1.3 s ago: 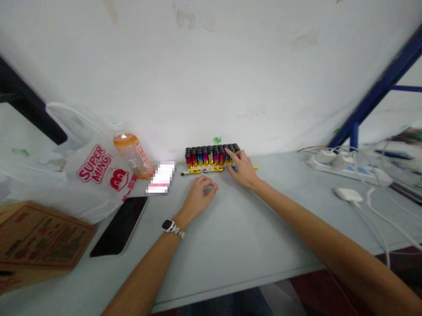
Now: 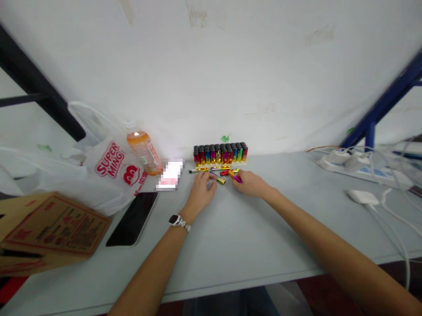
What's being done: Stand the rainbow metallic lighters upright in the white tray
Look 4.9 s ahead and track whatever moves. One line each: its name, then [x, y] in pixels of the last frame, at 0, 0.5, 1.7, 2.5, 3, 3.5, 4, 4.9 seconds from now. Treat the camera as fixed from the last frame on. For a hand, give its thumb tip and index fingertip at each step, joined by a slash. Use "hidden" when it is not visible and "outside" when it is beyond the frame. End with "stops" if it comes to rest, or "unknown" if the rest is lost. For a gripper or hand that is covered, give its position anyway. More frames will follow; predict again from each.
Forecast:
purple and gold metallic lighter: [235, 177] [225, 171] [229, 175] [231, 172] [218, 157] [215, 158] [216, 159] hidden
left hand: [214, 182]/[217, 179] [213, 178]/[219, 177] [212, 178]/[217, 178] [216, 184]/[221, 178] [218, 188]/[224, 185] [209, 191]/[223, 187] [216, 189]/[223, 187] [230, 188]/[224, 181]
right hand: [232, 181]/[236, 183] [223, 163]/[228, 170] [221, 175]/[229, 181] [225, 171]/[225, 169] [217, 156]/[216, 154] [216, 155]/[215, 155] [217, 153]/[217, 154] [222, 174]/[223, 175]

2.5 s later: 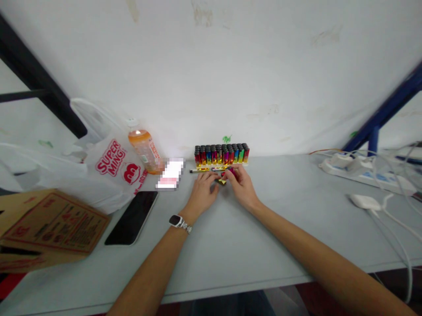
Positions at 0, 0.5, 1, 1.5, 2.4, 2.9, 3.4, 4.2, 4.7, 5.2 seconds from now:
purple and gold metallic lighter: [233, 173] [221, 157] [219, 159] [219, 159] hidden hidden hidden hidden hidden hidden
blue and gold metallic lighter: [220, 181] [218, 184] [216, 186] [217, 186] [228, 179] [237, 178] [238, 180] [237, 181] [236, 179] [240, 156]
left hand: [217, 185]/[223, 179] [219, 189]/[225, 186] [210, 191]/[224, 188] [217, 189]/[224, 188] [232, 189]/[225, 182] [230, 191]/[223, 187] [231, 193]/[224, 191] [231, 193]/[224, 193] [230, 192]/[224, 194] [229, 189]/[224, 193]
right hand: [226, 172]/[227, 170] [219, 156]/[217, 154] [218, 155]/[217, 155] [219, 154]/[219, 154] [224, 175]/[225, 176] [228, 173]/[231, 186] [231, 175]/[229, 185] [238, 170]/[234, 186] [236, 167]/[229, 177] [238, 155]/[237, 149]

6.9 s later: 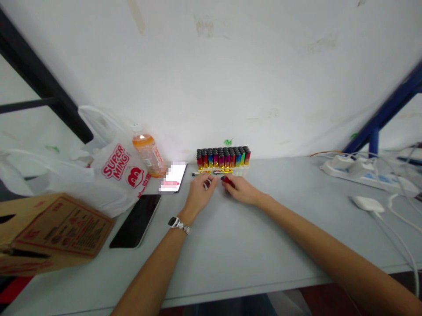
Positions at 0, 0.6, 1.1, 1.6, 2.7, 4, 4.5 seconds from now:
red and gold metallic lighter: [228, 181] [234, 180] [235, 180] [235, 180] [213, 167] [214, 166] [212, 163]
left hand: [218, 178]/[216, 186] [226, 185]/[223, 193] [226, 186]/[224, 194] [227, 187]/[224, 194] [221, 185]/[220, 193] [214, 177]/[215, 176] [210, 181]/[212, 182]
right hand: [223, 184]/[224, 187] [227, 179]/[229, 190] [225, 175]/[229, 189] [228, 179]/[229, 189] [213, 164]/[211, 161] [215, 161]/[213, 158] [213, 159]/[210, 157]

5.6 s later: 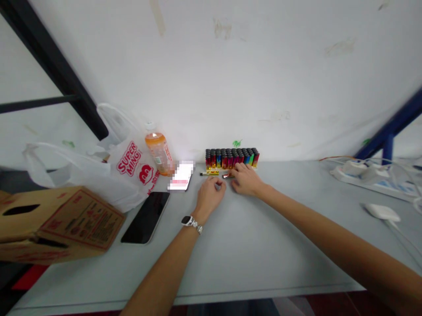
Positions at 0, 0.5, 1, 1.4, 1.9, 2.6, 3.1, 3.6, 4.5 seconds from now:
gold metallic lighter: [229, 176] [239, 169] [246, 177] [247, 177] [246, 180] [248, 181] [246, 182] [256, 161] hidden
right hand: [233, 182]/[231, 176] [235, 175]/[238, 173] [242, 174]/[245, 188] [239, 173]/[243, 178] [247, 170]/[246, 187] [249, 175]/[248, 185] [243, 172]/[239, 174] [257, 159]/[256, 156] [245, 172]/[242, 163]

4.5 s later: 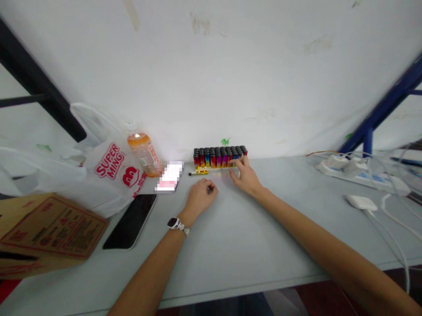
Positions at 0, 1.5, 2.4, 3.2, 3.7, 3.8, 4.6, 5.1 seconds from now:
gold metallic lighter: [198, 174] [207, 179] [214, 180] [216, 185] [213, 187] [214, 176] [205, 163] [206, 161]
left hand: [214, 188]/[215, 192] [214, 175]/[212, 181] [221, 175]/[221, 182] [216, 178]/[217, 195] [203, 172]/[218, 185] [203, 172]/[212, 180] [208, 185]/[210, 194] [213, 184]/[211, 179]
right hand: [231, 171]/[228, 162] [226, 181]/[222, 184] [225, 183]/[221, 184] [222, 185]/[221, 191] [213, 182]/[213, 180] [214, 172]/[214, 169] [206, 158]/[206, 158] [222, 163]/[219, 151]

